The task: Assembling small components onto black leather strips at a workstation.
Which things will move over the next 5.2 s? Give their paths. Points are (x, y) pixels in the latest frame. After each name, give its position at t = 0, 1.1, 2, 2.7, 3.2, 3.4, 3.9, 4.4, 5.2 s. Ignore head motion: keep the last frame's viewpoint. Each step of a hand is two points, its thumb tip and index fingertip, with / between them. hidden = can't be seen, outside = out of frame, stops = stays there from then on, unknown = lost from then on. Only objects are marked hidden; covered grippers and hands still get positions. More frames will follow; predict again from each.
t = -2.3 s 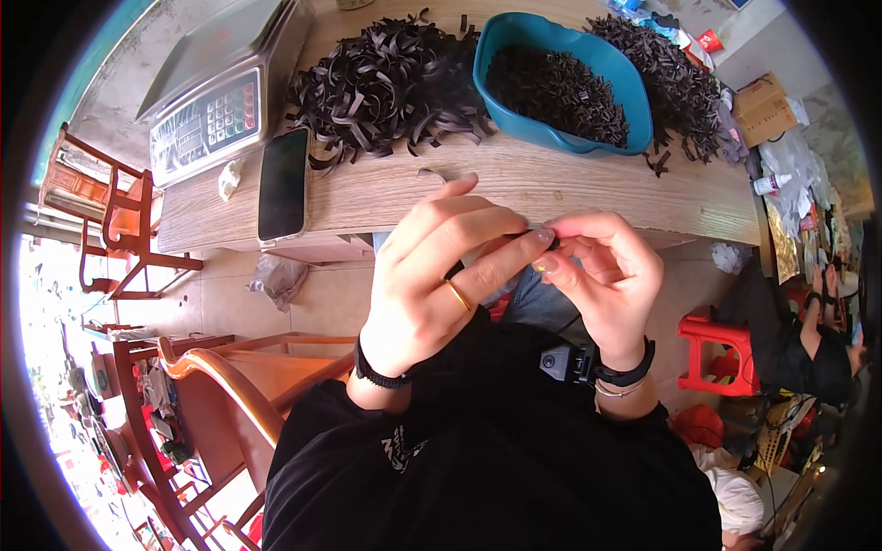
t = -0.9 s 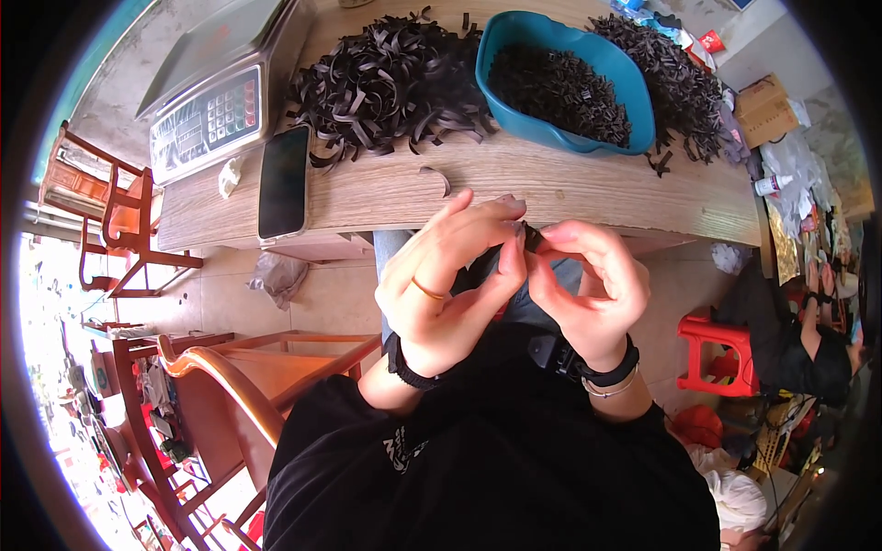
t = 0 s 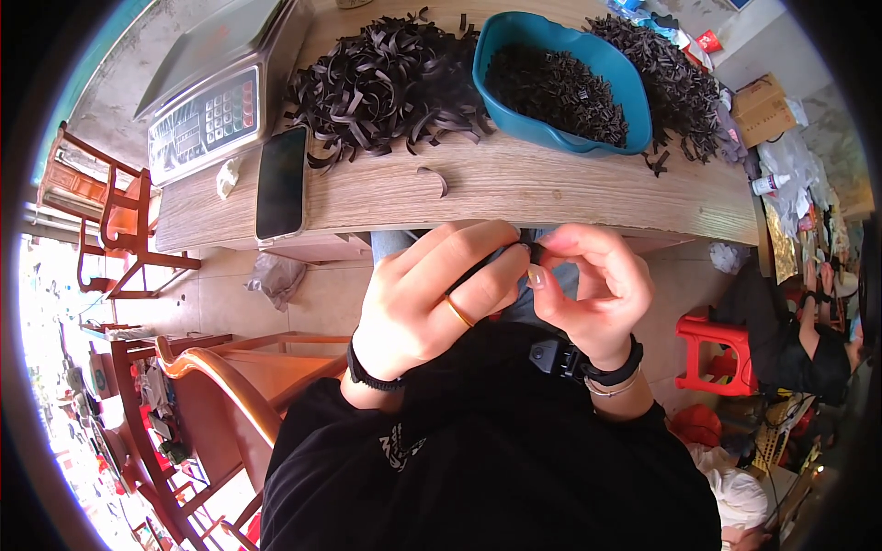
black leather strip with small buckle: (533, 252) (529, 241) (505, 228) hidden hidden hidden hidden hidden hidden
black leather strip: (437, 176) (437, 176) (437, 176) (450, 196) (447, 185) (446, 172) (520, 204) (523, 220) (511, 234)
small black buckle: hidden hidden hidden hidden hidden hidden (545, 173) (529, 225) (511, 229)
left hand: (501, 278)/(521, 248) (504, 257)/(503, 223) (499, 243)/(496, 197) (449, 193)/(449, 185) (440, 195)/(445, 180) (438, 176)/(445, 166) (503, 218)/(511, 207) (508, 244)/(516, 226) (480, 237)/(495, 226)
right hand: (526, 274)/(548, 234) (551, 245)/(549, 232) (528, 232)/(510, 218) (668, 111)/(678, 100) (558, 125)/(551, 115) (557, 109)/(555, 105) (554, 172)/(544, 169) (541, 214)/(538, 204) (519, 255)/(521, 224)

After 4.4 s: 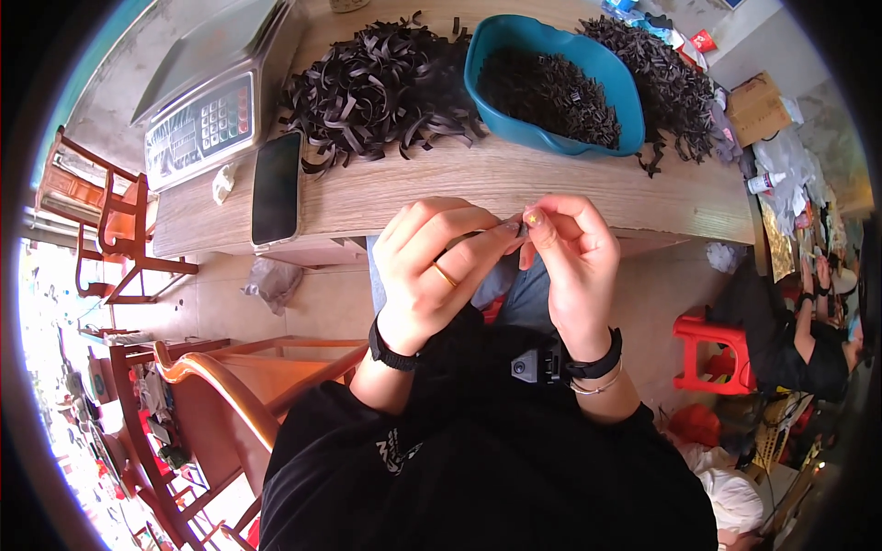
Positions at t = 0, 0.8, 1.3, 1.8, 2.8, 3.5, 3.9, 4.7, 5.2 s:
black leather strip: (514, 223) (498, 238) (490, 231) (497, 224) (535, 230) (508, 244) (527, 259) stops
small black buckle: (521, 227) (504, 232) (493, 234) (499, 225) (529, 238) (513, 247) (530, 260) (530, 259) (526, 253)
left hand: (500, 247)/(508, 229) (473, 240)/(487, 229) (459, 240)/(485, 228) (472, 228)/(488, 224) (494, 250)/(511, 229) (499, 252)/(490, 240) (509, 270)/(508, 256) (493, 275)/(512, 266) (478, 264)/(505, 258)
right hand: (533, 216)/(530, 207) (511, 257)/(513, 226) (501, 260)/(500, 226) (504, 248)/(501, 219) (530, 261)/(526, 229) (509, 265)/(527, 238) (519, 277)/(540, 247) (520, 275)/(538, 240) (536, 263)/(530, 241)

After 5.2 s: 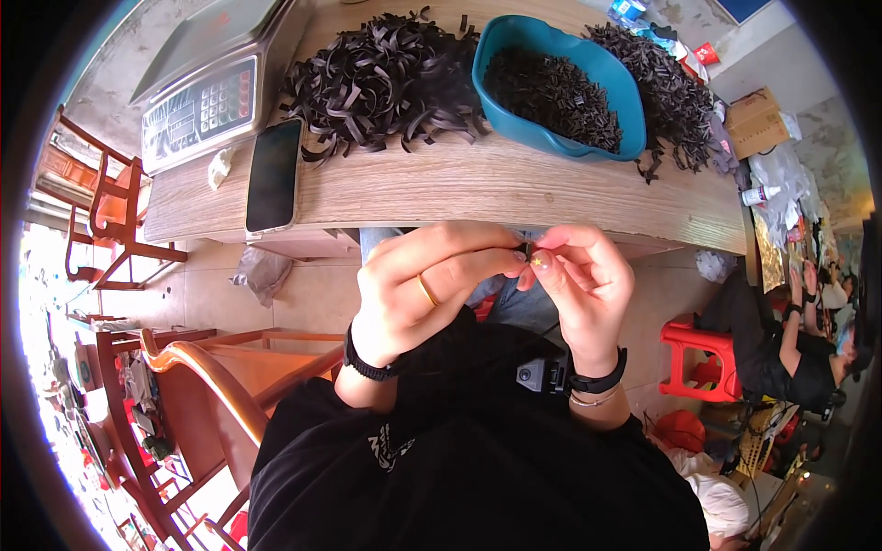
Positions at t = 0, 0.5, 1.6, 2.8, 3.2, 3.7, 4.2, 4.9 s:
black leather strip: (528, 251) (523, 261) (526, 257) (549, 212) hidden hidden hidden hidden
small black buckle: (529, 251) (527, 261) (513, 254) (556, 213) hidden hidden hidden hidden
black leather strip: hidden hidden hidden hidden hidden hidden (435, 138) (455, 162)
left hand: (480, 260)/(508, 254) (515, 278)/(516, 244) (493, 269)/(498, 239) (494, 221)/(492, 196) (421, 167)/(431, 140) (419, 159)/(426, 142) (423, 151)/(425, 142) (444, 163)/(447, 151)
right hand: (538, 261)/(533, 239) (537, 260)/(528, 252) (559, 251)/(548, 248) (561, 221)/(562, 214) (668, 129)/(677, 121) (572, 107)/(573, 103) (569, 71)/(570, 86) (587, 90)/(584, 98)

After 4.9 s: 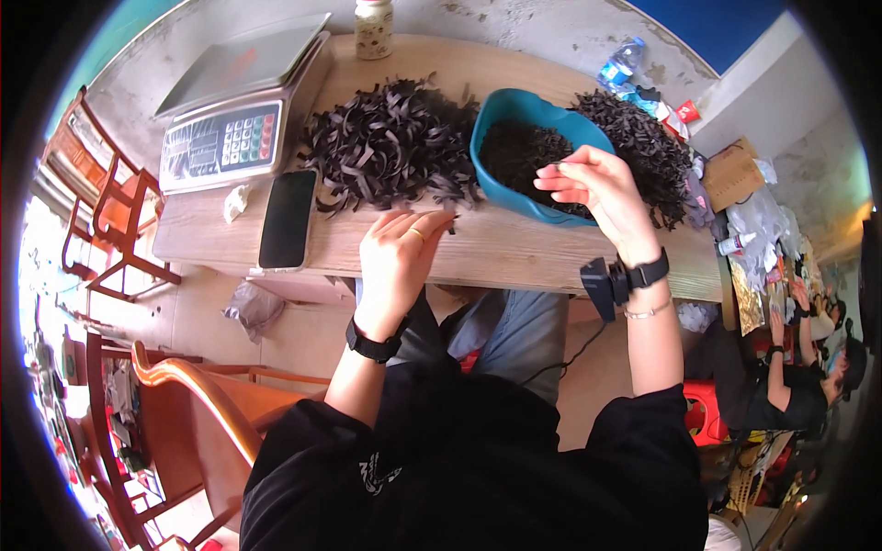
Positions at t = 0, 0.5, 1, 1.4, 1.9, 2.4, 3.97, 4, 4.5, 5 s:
black leather strip: (452, 225) (531, 304) (539, 329) (538, 316) (536, 314) (616, 269) (550, 321) (551, 319) (527, 311) (538, 324)
small black buckle: hidden (557, 311) (545, 332) (542, 318) (537, 315) (629, 275) (553, 320) (548, 320) (527, 311) (539, 325)
left hand: (442, 224)/(446, 215) (493, 318)/(512, 297) (512, 342)/(535, 323) (513, 328)/(529, 312) (502, 334)/(525, 314) outside/(659, 550) (506, 331)/(518, 318) (507, 331)/(517, 318) (514, 327)/(521, 309) (509, 324)/(521, 320)
right hand: (569, 163)/(566, 170) (560, 315)/(558, 301) (543, 343)/(548, 322) (533, 332)/(546, 313) (527, 329)/(535, 308) (625, 283)/(626, 269) (546, 336)/(557, 305) (544, 336)/(554, 304) (519, 333)/(539, 305) (526, 343)/(549, 314)

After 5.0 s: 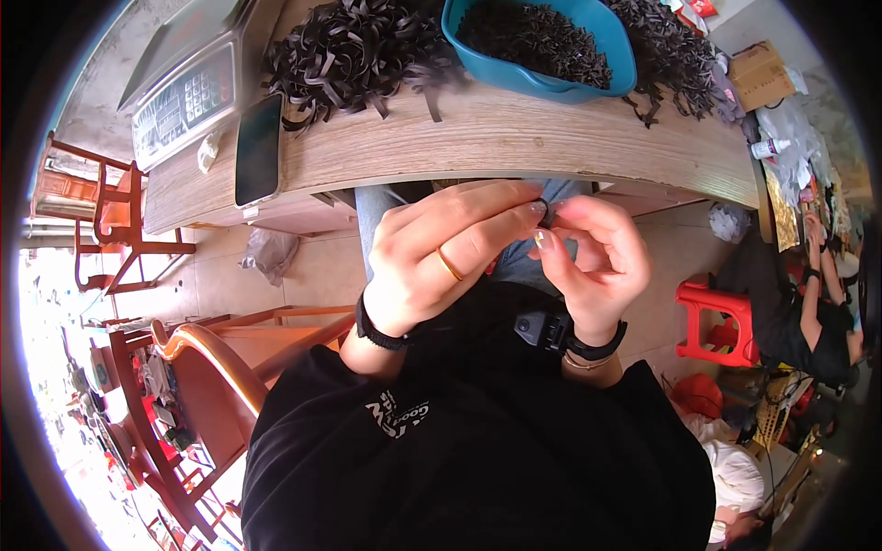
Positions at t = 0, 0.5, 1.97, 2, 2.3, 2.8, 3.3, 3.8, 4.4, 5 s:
black leather strip: (544, 214) (533, 222) (531, 218) (530, 217) (511, 225) (508, 202) hidden hidden hidden hidden
small black buckle: (546, 215) (538, 223) (517, 216) (515, 215) (517, 221) (511, 202) hidden hidden hidden hidden
black leather strip: (433, 103) (433, 103) (433, 103) (433, 103) (433, 103) (433, 103) (435, 120) (461, 129) (466, 125) (489, 129)
left hand: (507, 216)/(518, 208) (509, 246)/(525, 225) (503, 230)/(509, 196) (503, 229)/(508, 195) (503, 235)/(509, 197) (499, 216)/(494, 178) (434, 132)/(437, 115) (455, 136)/(459, 125) (459, 133)/(463, 123) (465, 142)/(473, 128)
right hand: (533, 240)/(558, 201) (525, 250)/(550, 207) (562, 219)/(551, 220) (561, 220)/(550, 221) (528, 223)/(506, 203) (532, 206)/(525, 201) (658, 110)/(667, 103) (568, 79)/(558, 59) (557, 72)/(551, 63) (575, 58)/(550, 47)

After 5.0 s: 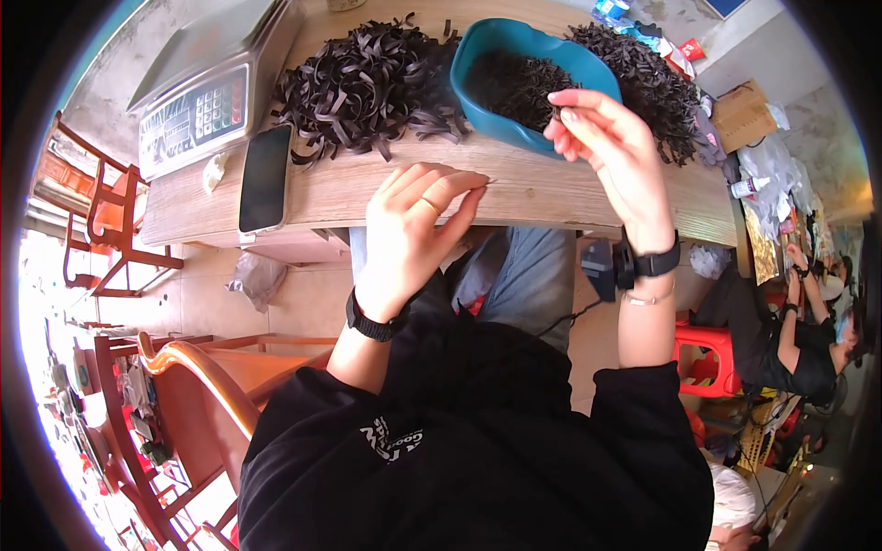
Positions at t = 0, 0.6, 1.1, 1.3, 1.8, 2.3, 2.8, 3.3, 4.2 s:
black leather strip: (488, 182) (524, 233) (520, 248) (531, 253) (526, 249) (513, 245) (512, 259) (504, 265) (503, 272)
small black buckle: (557, 113) (519, 216) (542, 241) (545, 253) (536, 248) (519, 244) (518, 259) (511, 266) (509, 271)
left hand: (465, 192)/(473, 180) (498, 245)/(509, 225) (495, 253)/(501, 235) (496, 268)/(503, 252) (498, 261)/(511, 247) (505, 263)/(505, 239) (498, 263)/(500, 257) (500, 284)/(496, 268) (502, 291)/(505, 256)
right hand: (571, 117)/(549, 105) (534, 213)/(514, 194) (536, 257)/(537, 226) (537, 269)/(547, 235) (521, 270)/(538, 236) (512, 263)/(533, 227) (503, 276)/(526, 242) (501, 287)/(520, 250) (521, 272)/(517, 260)

